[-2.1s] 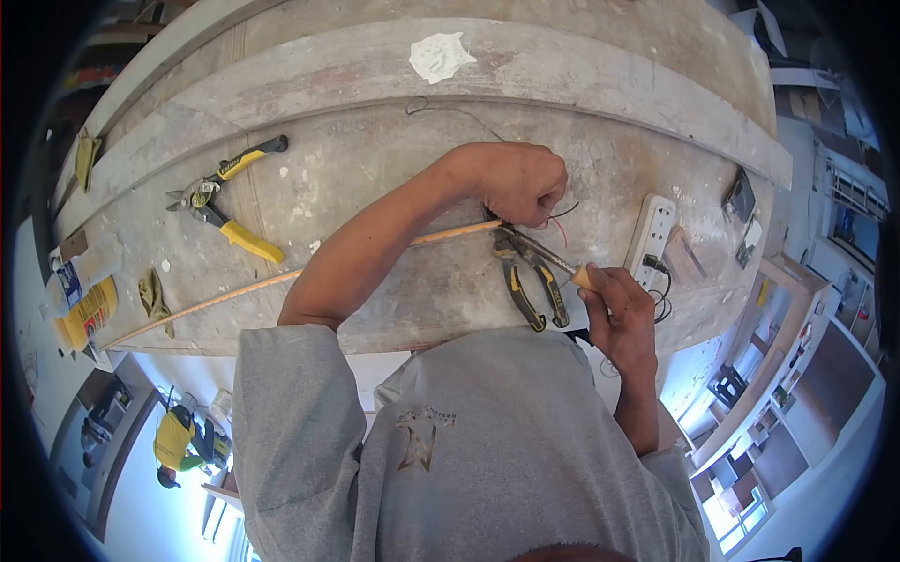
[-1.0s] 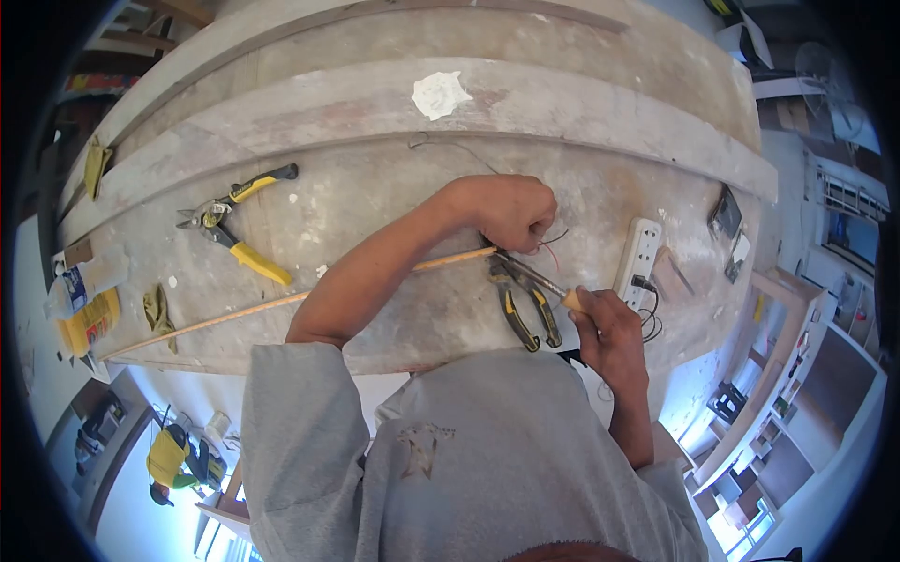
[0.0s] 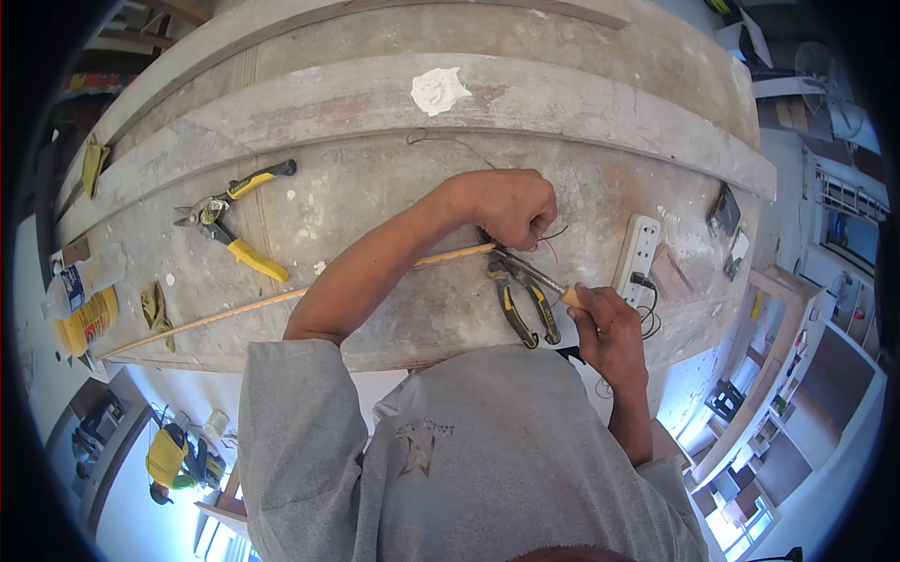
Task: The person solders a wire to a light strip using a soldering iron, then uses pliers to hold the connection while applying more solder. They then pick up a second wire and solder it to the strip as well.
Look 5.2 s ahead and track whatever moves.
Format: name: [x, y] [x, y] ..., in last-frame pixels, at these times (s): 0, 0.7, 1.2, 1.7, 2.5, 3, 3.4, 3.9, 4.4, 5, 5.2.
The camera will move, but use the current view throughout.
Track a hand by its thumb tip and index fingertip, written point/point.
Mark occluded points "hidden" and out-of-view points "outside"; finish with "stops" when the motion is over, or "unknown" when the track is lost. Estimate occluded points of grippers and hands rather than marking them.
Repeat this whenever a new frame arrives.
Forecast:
soldering iron with wooden handle: [564, 292] [564, 293] [563, 293] [565, 293] [575, 302] [595, 314] [593, 317] [587, 308] [597, 312] [569, 300] [568, 300]
short black wire: [541, 239] [541, 238] [557, 244] [580, 253] [580, 253] [555, 220] [508, 180] hidden hidden [403, 209] [403, 209]
left hand: [521, 242]/[518, 231] [524, 244]/[521, 231] [539, 298]/[553, 270] [516, 491]/[531, 448] [466, 207]/[471, 183] [516, 216]/[505, 199] [489, 191]/[473, 183] [432, 162]/[439, 140] [440, 172]/[460, 164] [449, 258]/[452, 255] [454, 263]/[457, 261]

